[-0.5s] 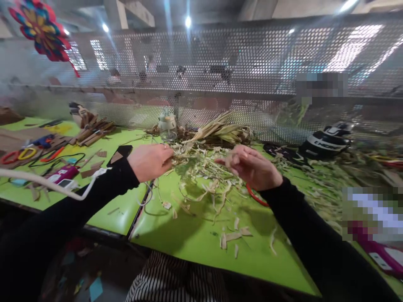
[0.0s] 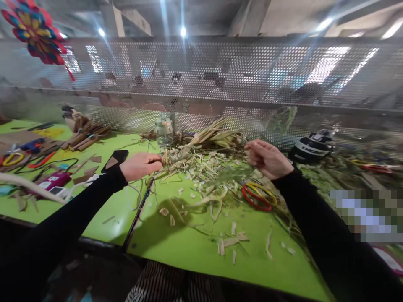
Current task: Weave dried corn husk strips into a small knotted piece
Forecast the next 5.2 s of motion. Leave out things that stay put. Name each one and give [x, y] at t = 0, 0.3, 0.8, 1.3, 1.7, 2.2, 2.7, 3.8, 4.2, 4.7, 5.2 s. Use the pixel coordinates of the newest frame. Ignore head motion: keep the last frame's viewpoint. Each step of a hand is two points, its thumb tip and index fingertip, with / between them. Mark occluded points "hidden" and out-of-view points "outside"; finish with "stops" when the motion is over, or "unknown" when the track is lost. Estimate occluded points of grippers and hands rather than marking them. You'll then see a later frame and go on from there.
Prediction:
small knotted corn husk piece: [167, 158] [128, 160] [194, 159] [195, 170] [206, 198] [206, 182] [200, 192] [202, 181] [195, 189] [190, 196] [189, 194]
tangle of thin green husk strips: [230, 174] [250, 192] stops
left hand: [161, 164]/[156, 170] [128, 165]/[120, 175] [190, 165]/[189, 173] [190, 175]/[186, 179] [197, 207]/[193, 215] [200, 174]/[197, 179] [195, 198]/[193, 201] [197, 176]/[194, 183] [196, 191]/[198, 195] [192, 199]/[191, 202] [190, 196]/[188, 195]
right hand: [249, 142]/[247, 149] [255, 145]/[255, 155] [200, 161]/[191, 165] [201, 183]/[197, 183] [203, 191]/[202, 199] [218, 175]/[220, 189] [202, 182]/[205, 194] [206, 182]/[208, 194] [198, 186]/[196, 186] [197, 198]/[190, 194] [193, 193]/[189, 194]

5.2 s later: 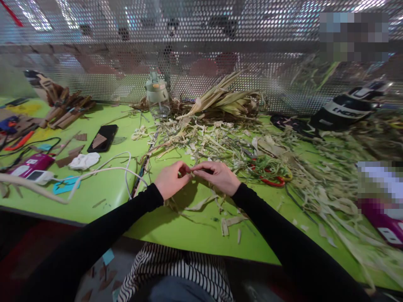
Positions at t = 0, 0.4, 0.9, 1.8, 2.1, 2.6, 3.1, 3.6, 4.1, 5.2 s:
small knotted corn husk piece: [191, 172] [193, 169] [195, 169] [207, 170] [198, 163] [201, 169] [203, 181] [202, 185] [207, 184] [201, 179]
left hand: [192, 174]/[189, 174] [199, 171]/[195, 163] [203, 171]/[200, 159] [205, 168]/[203, 169] [196, 159]/[191, 158] [202, 165]/[196, 164] [196, 185]/[198, 188] [205, 186]/[197, 179] [207, 184]/[201, 182] [199, 182]/[200, 177]
right hand: [194, 172]/[191, 172] [197, 169]/[194, 169] [199, 166]/[196, 167] [208, 155]/[203, 157] [213, 154]/[204, 155] [207, 166]/[206, 173] [204, 175]/[206, 179] [205, 184]/[207, 186] [215, 170]/[215, 171] [204, 178]/[203, 182]

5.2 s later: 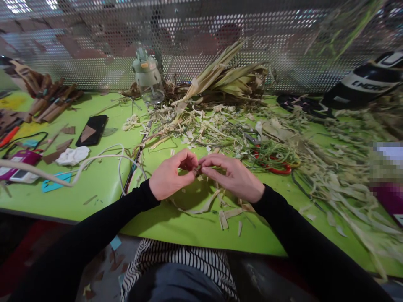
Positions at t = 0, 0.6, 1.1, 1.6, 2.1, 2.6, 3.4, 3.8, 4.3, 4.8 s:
left hand: [196, 173]/[197, 168] [194, 172]/[205, 166] [192, 162]/[194, 154] [195, 164]/[194, 164] [195, 162]/[194, 162] [194, 161]/[193, 161] [193, 160]/[190, 159] [194, 163]/[189, 157] [193, 171]/[196, 164] [192, 172]/[197, 169]
right hand: [202, 169]/[200, 173] [199, 175]/[196, 173] [205, 175]/[203, 179] [207, 166]/[208, 173] [205, 165]/[203, 166] [203, 167]/[198, 163] [203, 170]/[198, 172] stops

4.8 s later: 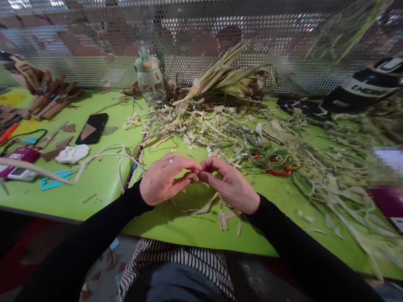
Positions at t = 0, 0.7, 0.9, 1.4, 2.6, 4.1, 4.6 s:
small knotted corn husk piece: [196, 177] [197, 181] [196, 176] [198, 176] [198, 169] stops
left hand: [193, 172]/[198, 169] [196, 176]/[194, 161] [196, 171]/[191, 160] [194, 173]/[195, 169] [199, 170]/[192, 170] [193, 172]/[193, 168] [200, 175]/[196, 175]
right hand: [200, 172]/[199, 173] [198, 177]/[202, 177] [201, 173]/[200, 175] [201, 175]/[202, 177] [203, 169]/[203, 164] [200, 171]/[200, 174] [201, 171]/[200, 172]

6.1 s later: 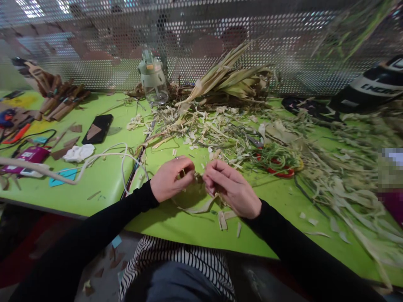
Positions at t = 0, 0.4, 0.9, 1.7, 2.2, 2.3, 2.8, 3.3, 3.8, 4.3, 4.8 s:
small knotted corn husk piece: [198, 176] [206, 169] [190, 168] [185, 162] [183, 158] [181, 157] [184, 160] [185, 159] [187, 160] [193, 156] [187, 153]
red and yellow handled scissors: [279, 166] [279, 166] [279, 166] [279, 166] [279, 166] [279, 166] [272, 162] [300, 152] [322, 138] [252, 184] [256, 187]
tangle of thin green husk strips: [278, 157] [278, 157] [278, 157] [278, 157] [264, 147] [252, 132] [222, 134] stops
left hand: [194, 172]/[192, 176] [205, 175]/[211, 157] [195, 156]/[193, 159] [188, 158]/[184, 154] [184, 153]/[181, 151] [184, 152]/[181, 150] [186, 156]/[184, 152] [186, 156]/[185, 153] [190, 156]/[188, 153] [194, 161]/[195, 158] [188, 156]/[189, 149]
right hand: [209, 169]/[210, 177] [226, 151]/[228, 159] [233, 141]/[237, 141] [347, 196]/[346, 202] [273, 141]/[270, 144] [260, 118]/[256, 122] [276, 158]/[274, 150] [300, 159]/[309, 160] [306, 142]/[306, 139] [231, 193]/[243, 178] [248, 198]/[237, 193]

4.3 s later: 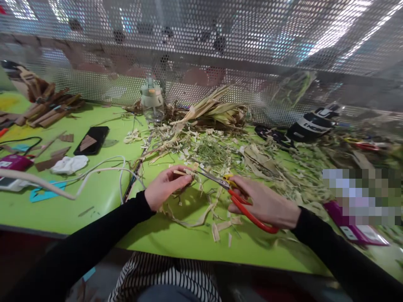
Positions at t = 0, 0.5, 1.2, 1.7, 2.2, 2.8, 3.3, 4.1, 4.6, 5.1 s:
small knotted corn husk piece: [191, 172] [186, 169] [192, 180] [190, 187] [190, 190] [193, 192] [184, 170] [187, 177] [186, 177] [182, 168]
red and yellow handled scissors: [238, 197] [242, 199] [243, 216] [242, 223] [242, 232] [246, 227] [238, 207] [220, 198] [219, 200] [228, 184]
left hand: [193, 177]/[192, 173] [188, 172]/[188, 165] [192, 186]/[183, 182] [188, 193]/[181, 184] [188, 199]/[183, 188] [192, 203]/[186, 192] [187, 170]/[181, 167] [192, 181]/[187, 178] [191, 180]/[187, 177] [184, 164]/[180, 162]
right hand: [222, 206]/[230, 192] [238, 208]/[226, 205] [245, 222]/[226, 227] [247, 228]/[221, 241] [258, 238]/[222, 248] [247, 243]/[252, 248] [230, 215]/[221, 210] [210, 206]/[214, 201] [207, 204]/[222, 206] [223, 187]/[219, 192]

